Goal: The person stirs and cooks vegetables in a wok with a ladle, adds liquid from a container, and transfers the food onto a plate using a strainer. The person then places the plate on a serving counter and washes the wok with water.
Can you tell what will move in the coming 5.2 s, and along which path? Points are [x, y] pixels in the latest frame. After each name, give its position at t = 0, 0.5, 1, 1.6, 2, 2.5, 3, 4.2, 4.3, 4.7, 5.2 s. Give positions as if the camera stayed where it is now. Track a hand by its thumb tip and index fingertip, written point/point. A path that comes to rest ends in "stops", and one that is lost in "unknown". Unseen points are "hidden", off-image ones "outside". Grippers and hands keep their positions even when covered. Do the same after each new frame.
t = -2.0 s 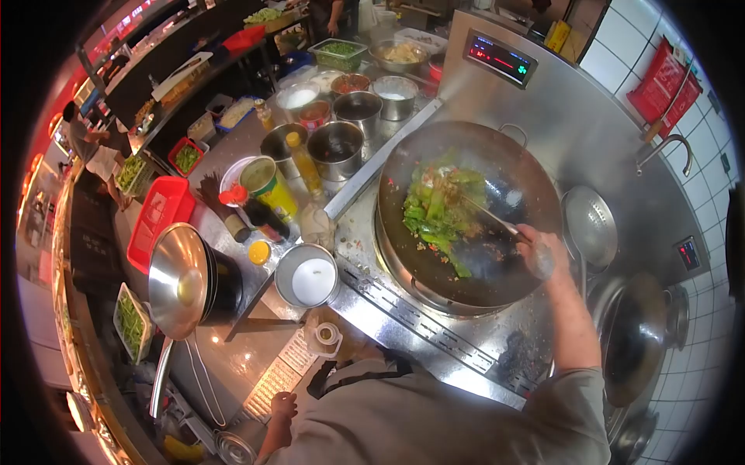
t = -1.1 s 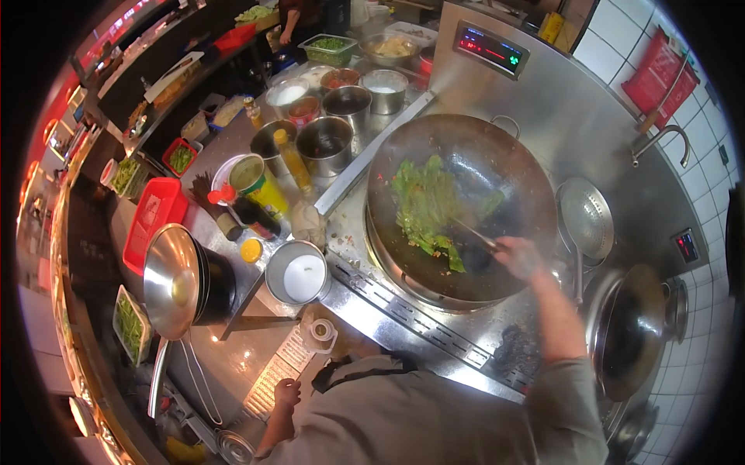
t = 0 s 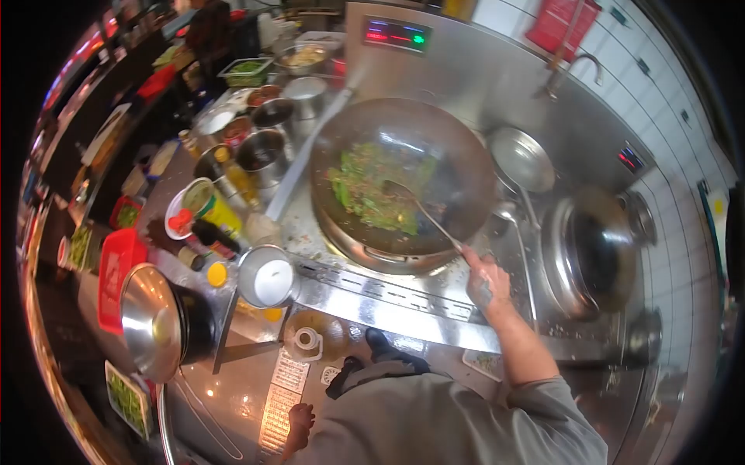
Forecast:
metal spatula: [428, 216] [559, 264] [544, 259] [555, 277] [562, 291] [572, 310] stops
long ladle with wooden handle: [523, 265] [523, 265] [523, 265] [523, 265] [523, 265] [523, 265] [523, 265] [529, 226] [502, 211] [463, 232] [463, 232]
perforated metal strainer: [523, 162] [523, 162] [523, 162] [525, 148] [525, 258] [518, 265] [523, 253] [531, 272] [531, 272] [531, 272] [522, 271]
left hand: [312, 406]/[308, 404] [315, 402]/[314, 405] [341, 384]/[336, 384] [336, 432]/[333, 435] [339, 389]/[331, 386] [343, 373]/[336, 368] [347, 378]/[339, 375] [389, 255]/[393, 251] [391, 255]/[395, 250] [390, 255]/[395, 252] [390, 255]/[396, 256]
right hand: [474, 269]/[469, 248] [542, 316]/[556, 300] [550, 258]/[553, 253] [550, 234]/[536, 220] [537, 376]/[538, 349] [521, 377]/[523, 350] [521, 358]/[523, 334] [539, 293]/[539, 283] [515, 268]/[515, 258] [516, 268]/[511, 262] [517, 333]/[509, 333]

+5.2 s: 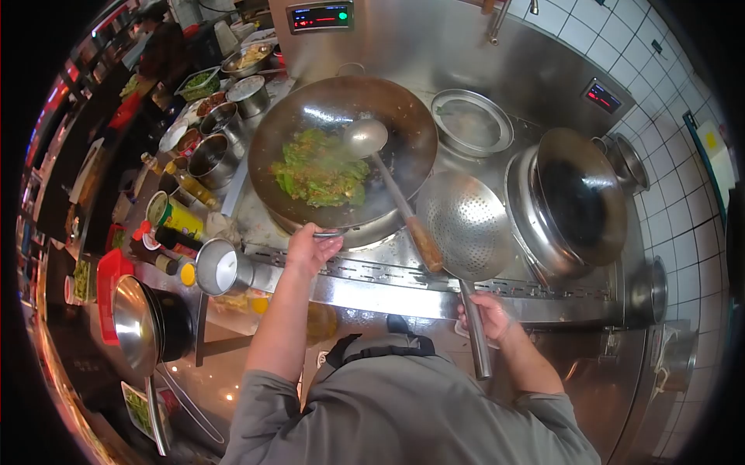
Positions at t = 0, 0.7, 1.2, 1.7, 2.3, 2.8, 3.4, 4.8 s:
large dark wok: [343, 153] [338, 153] [330, 152] [323, 158] [327, 157] [317, 182] [342, 162] [314, 164]
long ladle with wooden handle: [396, 193] [396, 193] [396, 193] [352, 188] [406, 198] [472, 150] [466, 153] [504, 166]
perforated metal strainer: [463, 227] [463, 248] [441, 246] [446, 235] stops
stir-fried green vegetables: [320, 171] [313, 171] [315, 169] [320, 170] [326, 166] [309, 193] [341, 188] [447, 232]
left hand: [320, 229]/[330, 230] [319, 227]/[328, 230] [321, 226]/[327, 226] [318, 224]/[327, 229] [322, 223]/[330, 226] [324, 286]/[316, 270] [319, 294]/[312, 279] [283, 264]/[282, 252]
right hand: [474, 297]/[467, 297] [495, 322]/[495, 317] [466, 319]/[466, 309] [336, 230]/[337, 226] [417, 261]/[414, 249] [478, 205]/[478, 181] [485, 185]/[479, 170] [500, 183]/[499, 179]

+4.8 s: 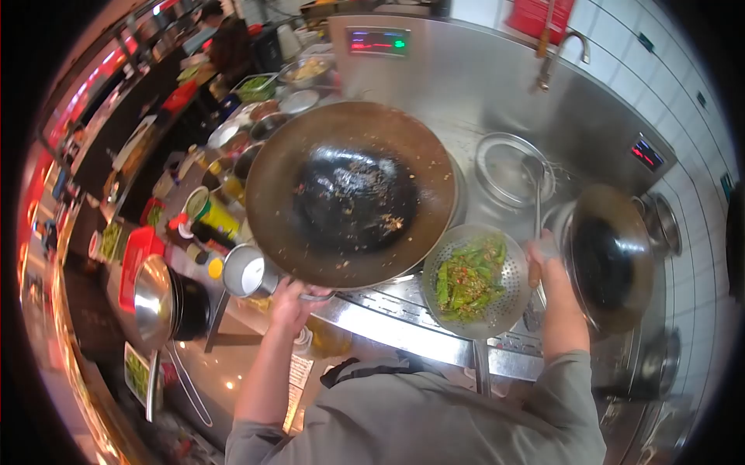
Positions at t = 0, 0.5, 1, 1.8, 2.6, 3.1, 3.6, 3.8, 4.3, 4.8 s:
large dark wok: [350, 195] [366, 186] stops
long ladle with wooden handle: [538, 221] [521, 239] [538, 219] [463, 251] hidden hidden hidden hidden hidden hidden
left hand: [304, 284]/[307, 273] [327, 249]/[332, 251] [304, 349]/[301, 353] [384, 206]/[387, 203] [266, 298]/[270, 303] outside/[323, 463] outside outside outside unknown
right hand: [529, 239]/[530, 234] [554, 282]/[532, 267] [532, 248]/[534, 249] [536, 298]/[543, 301] [406, 291]/[410, 295] [250, 388]/[245, 382] outside [183, 448]/[184, 447] [164, 403]/[164, 402] [161, 390]/[162, 386]

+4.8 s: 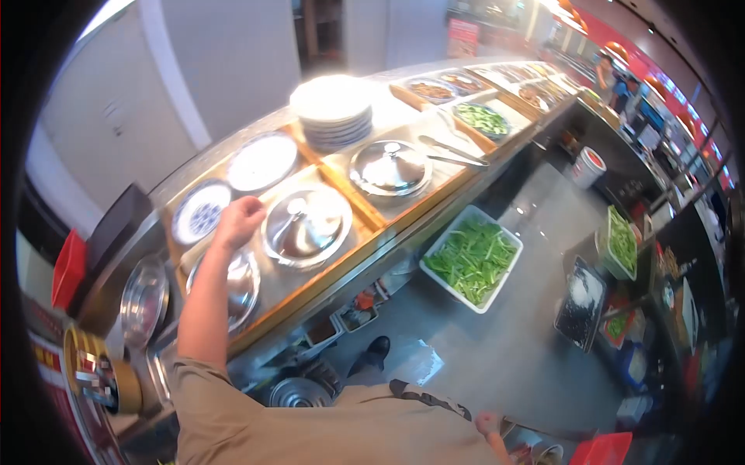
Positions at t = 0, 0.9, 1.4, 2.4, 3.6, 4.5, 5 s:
blue and white patterned plate: [262, 162] [268, 158] [275, 152] outside hidden hidden hidden
left hand: [262, 215]/[259, 208] [286, 172]/[278, 174] [269, 172]/[268, 165] outside unknown
right hand: [475, 419]/[478, 413] [467, 362]/[471, 358] [451, 375]/[454, 371] outside unknown

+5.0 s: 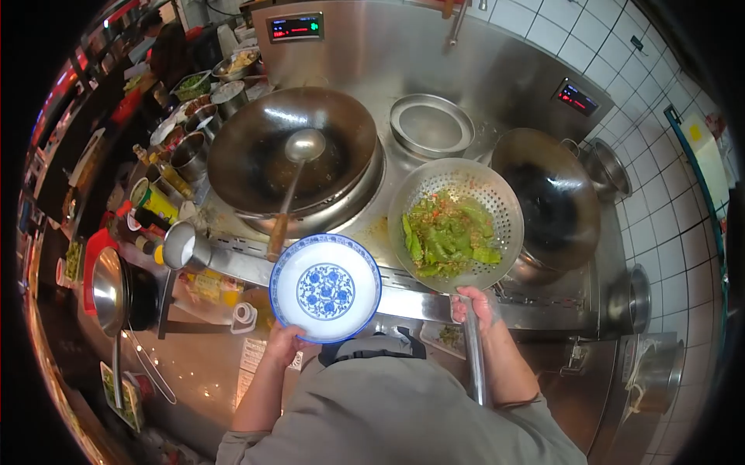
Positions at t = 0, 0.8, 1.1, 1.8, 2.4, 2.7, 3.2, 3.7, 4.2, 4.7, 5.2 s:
perforated metal strainer: [455, 226] [402, 231] [409, 224] [427, 202] [395, 233] [461, 199] [445, 215] hidden hidden hidden hidden
blue and white patterned plate: [325, 288] [368, 282] [374, 276] [368, 278] [367, 278] [365, 281] [281, 363] outside [149, 463] [125, 450] [83, 401]
stir-fried green vegetables: [449, 234] [395, 253] [379, 270] [369, 277] [363, 280] [363, 281] [278, 364] outside [148, 464] [124, 451] [82, 401]
left hand: [302, 330]/[299, 308] [358, 317]/[351, 300] [358, 316]/[353, 300] [343, 313]/[338, 297] [342, 314]/[336, 296] [342, 320]/[332, 299] [294, 406]/[276, 389] outside outside outside [91, 419]/[91, 416]
right hand: [462, 287]/[459, 290] [443, 291]/[443, 283] [451, 278]/[450, 276] [457, 278]/[458, 279] [449, 271]/[449, 278] [474, 258]/[473, 262] [460, 242]/[457, 260] [256, 297]/[254, 281] [60, 346]/[56, 328] unknown

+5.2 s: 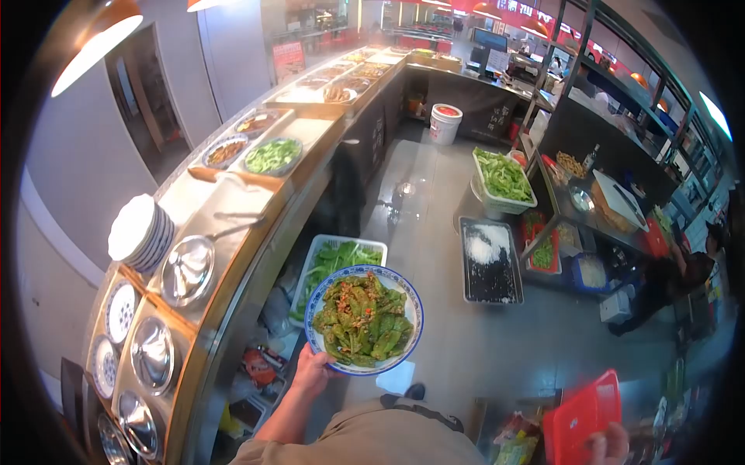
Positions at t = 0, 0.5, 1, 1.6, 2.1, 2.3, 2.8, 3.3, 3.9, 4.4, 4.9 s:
blue and white patterned plate: [363, 320] [382, 203] [321, 129] [300, 135] [317, 124] [317, 124] hidden hidden hidden hidden hidden
stir-fried green vegetables: [362, 319] [381, 204] [320, 129] [300, 135] [317, 124] [317, 124] hidden hidden hidden hidden hidden
left hand: [332, 361]/[330, 339] [366, 229]/[363, 220] [316, 143]/[318, 143] [299, 144]/[300, 150] [420, 213]/[417, 214] [422, 229]/[420, 228] [478, 271]/[477, 270] [524, 307]/[525, 308] [484, 415]/[482, 410] outside outside
right hand: [600, 437]/[608, 424] [533, 291]/[535, 285] [506, 275]/[508, 276] [510, 259]/[512, 263] [500, 277]/[504, 279] [500, 312]/[504, 315] [492, 400]/[492, 404] [404, 400]/[403, 404] outside outside unknown

